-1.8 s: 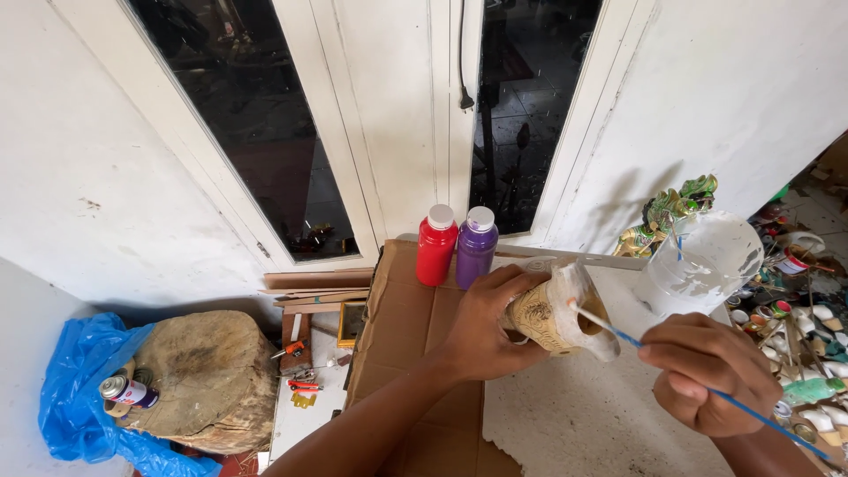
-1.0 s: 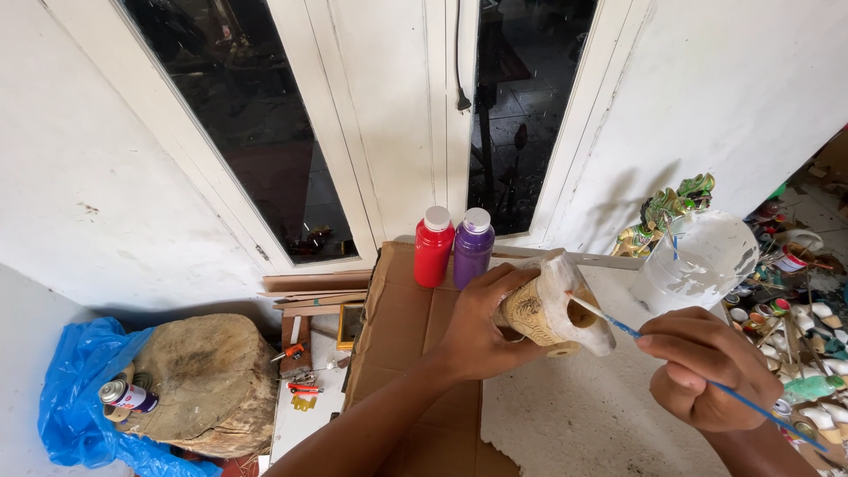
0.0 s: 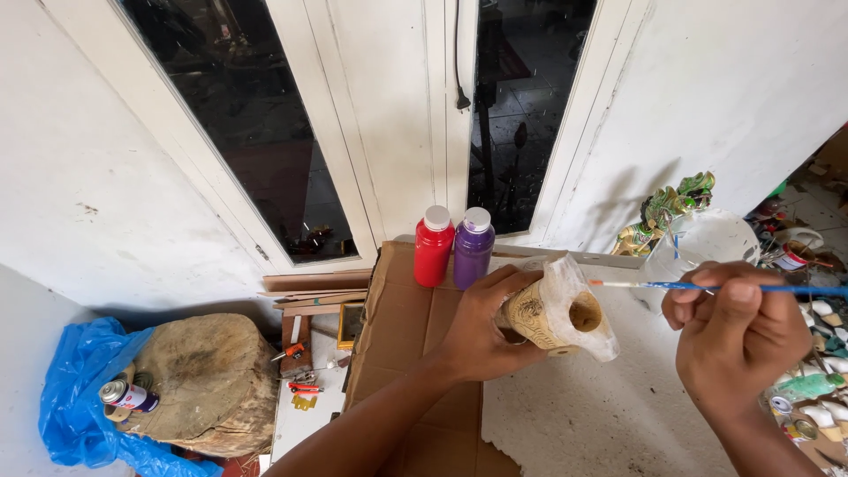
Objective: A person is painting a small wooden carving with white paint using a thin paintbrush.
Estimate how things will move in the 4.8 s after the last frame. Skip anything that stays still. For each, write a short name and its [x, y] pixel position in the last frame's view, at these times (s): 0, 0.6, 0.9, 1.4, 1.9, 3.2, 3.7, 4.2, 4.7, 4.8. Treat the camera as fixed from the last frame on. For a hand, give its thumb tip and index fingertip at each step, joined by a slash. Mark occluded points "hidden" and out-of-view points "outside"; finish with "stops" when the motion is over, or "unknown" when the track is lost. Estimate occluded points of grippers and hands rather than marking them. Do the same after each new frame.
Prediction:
thin blue paintbrush: [722, 288] [727, 312] [729, 306] [686, 317] [685, 316] [708, 298] [702, 324] [702, 305] [697, 315] [703, 303]
left hand: [566, 349]/[554, 281] [565, 348]/[557, 283] [562, 347]/[556, 288] [546, 346]/[553, 285] [552, 346]/[552, 287] [568, 350]/[555, 283] [568, 349]/[554, 286] [549, 340]/[552, 283] [566, 347]/[552, 285] [562, 346]/[552, 285]
right hand: [742, 281]/[705, 282] [738, 308]/[695, 303] [734, 300]/[700, 297] [682, 309]/[650, 295] [678, 302]/[648, 293] [690, 286]/[661, 294] [687, 313]/[657, 315] [692, 294]/[658, 302] [687, 305]/[655, 314] [693, 289]/[664, 299]

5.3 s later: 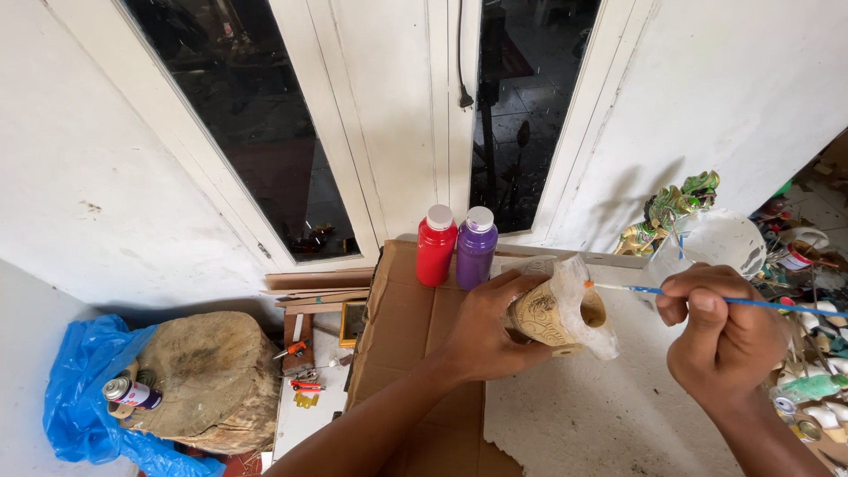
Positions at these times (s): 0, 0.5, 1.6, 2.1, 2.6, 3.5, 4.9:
thin blue paintbrush: [721, 299] [709, 303] [732, 310] [734, 312] [725, 300] [733, 332] [739, 234]
left hand: [569, 348]/[557, 284] [557, 346]/[558, 287] [562, 349]/[562, 289] [568, 352]/[563, 286] [572, 354]/[561, 282] [557, 335]/[554, 276] [569, 350]/[552, 283]
right hand: [707, 283]/[676, 297] [697, 292]/[666, 294] [738, 303]/[701, 304] [725, 303]/[686, 311] [726, 297]/[684, 288] [750, 331]/[707, 330] [743, 228]/[745, 235]

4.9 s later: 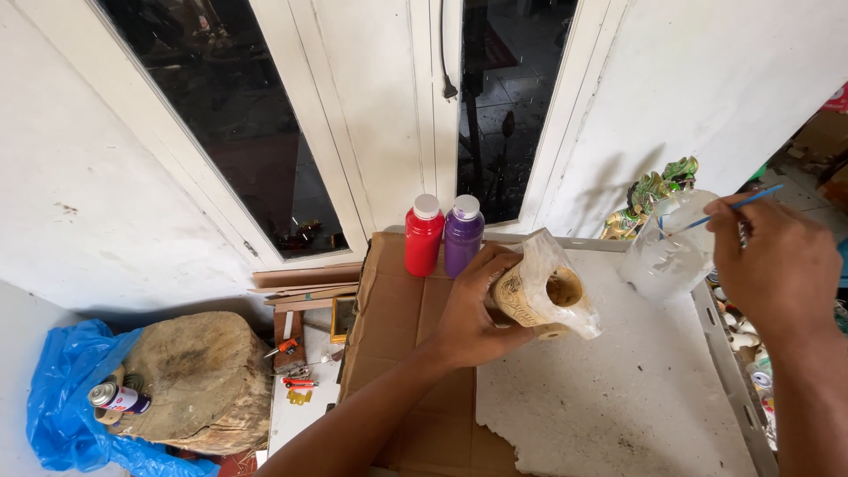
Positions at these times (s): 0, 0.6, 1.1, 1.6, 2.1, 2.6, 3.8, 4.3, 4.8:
small hollow wooden carving: [545, 288] [537, 275] [532, 274] [532, 277] [533, 278] [530, 276] [536, 277] [530, 273] [530, 273]
thin blue paintbrush: [716, 215] [786, 205] [697, 299] [697, 301] [697, 295] [689, 325] [672, 327] [672, 322] [703, 317]
left hand: [556, 332]/[538, 268] [538, 308]/[524, 254] [533, 304]/[519, 246] [531, 303]/[523, 251] [531, 305]/[527, 254] [530, 300]/[524, 247] stops
right hand: [720, 209]/[722, 215] [776, 200]/[771, 194] [692, 292]/[675, 291] [684, 296]/[662, 296] [685, 288]/[667, 282] [669, 319]/[657, 314] [656, 318]/[640, 312] [656, 316]/[638, 305] [708, 316]/[677, 311]

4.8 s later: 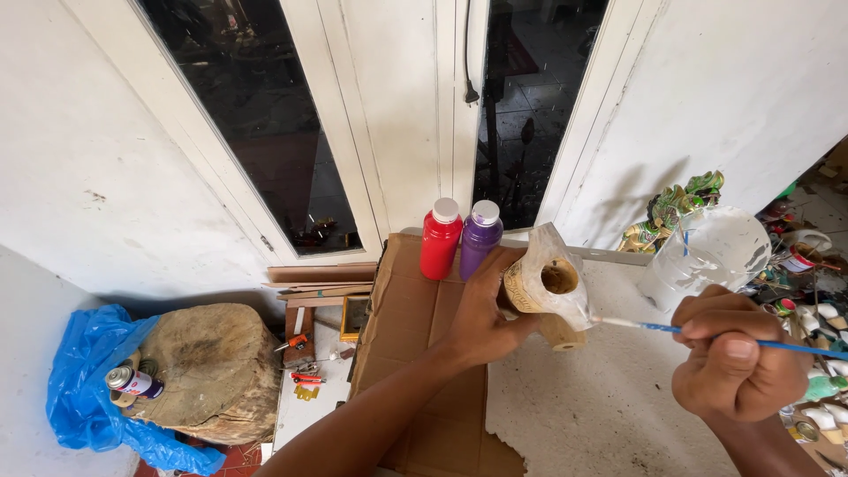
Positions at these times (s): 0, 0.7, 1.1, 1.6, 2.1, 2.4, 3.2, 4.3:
thin blue paintbrush: [729, 338] [731, 300] [727, 298] [722, 315] [727, 304] [730, 321] [727, 322] [673, 352]
right hand: [734, 336]/[700, 329] [737, 293]/[696, 296] [729, 293]/[692, 296] [724, 307]/[686, 320] [742, 298]/[703, 302] [743, 317]/[702, 315] [703, 311]/[666, 305] [654, 350]/[629, 322]

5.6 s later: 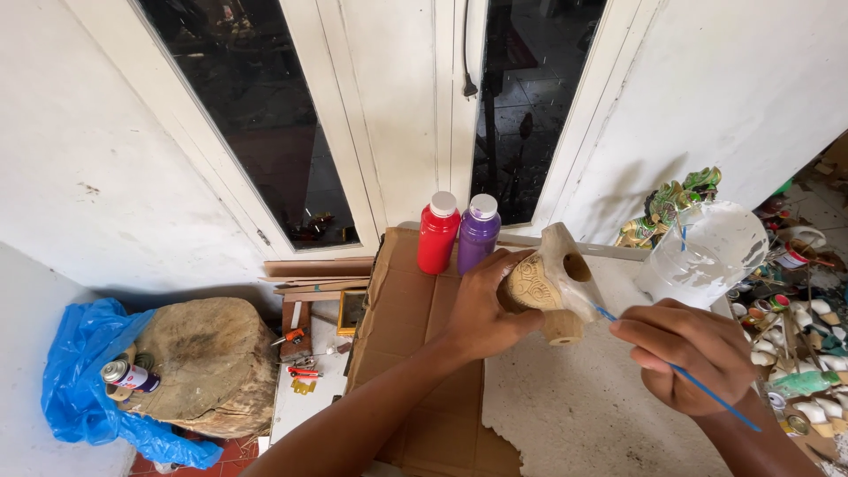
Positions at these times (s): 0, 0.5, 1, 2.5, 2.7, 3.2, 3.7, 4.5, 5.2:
thin blue paintbrush: [659, 352] [648, 361] [660, 357] [727, 332] [719, 327] [676, 350] [665, 356] [679, 331] [665, 329]
left hand: [536, 314]/[542, 256] [536, 311]/[539, 253] [536, 307]/[534, 251] [543, 307]/[537, 255] [545, 310]/[541, 255] [539, 315]/[545, 254] [541, 316]/[549, 256] [548, 321]/[551, 259] [558, 328]/[551, 258]
right hand: [644, 352]/[620, 324] [628, 364]/[617, 339] [638, 349]/[621, 339] [718, 322]/[695, 327] [702, 315]/[678, 325] [658, 353]/[636, 324] [641, 353]/[622, 329] [672, 320]/[638, 315] [660, 309]/[628, 309]

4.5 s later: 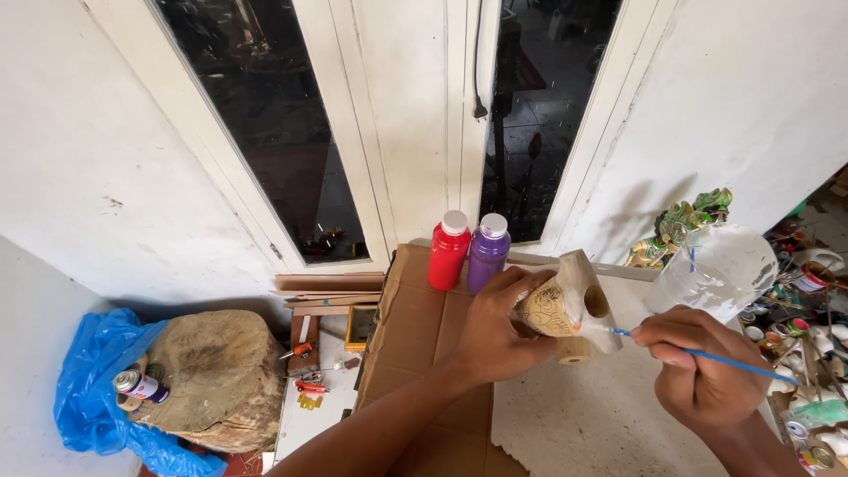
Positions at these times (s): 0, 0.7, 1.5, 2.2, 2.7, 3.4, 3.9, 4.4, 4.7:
small hollow wooden carving: [566, 306] [569, 310] [568, 310] [570, 311] [573, 313] [575, 317] [576, 329] stops
thin blue paintbrush: [686, 350] [672, 348] [697, 341] [697, 330] [730, 321] [733, 306] [737, 286] [740, 291] [737, 297]
left hand: [556, 338]/[559, 276] [566, 344]/[559, 276] [569, 345]/[559, 278] [580, 356]/[562, 279] [578, 353]/[566, 280] [580, 356]/[572, 284] [550, 353]/[579, 299] [549, 361]/[578, 310] [552, 365]/[581, 308]
right hand: [679, 338]/[645, 333] [667, 327]/[635, 327] [681, 331]/[646, 324] [681, 316]/[643, 322] [727, 311]/[687, 311] [730, 297]/[693, 293] [735, 279]/[697, 293] [732, 285]/[693, 289] [734, 293]/[694, 299]

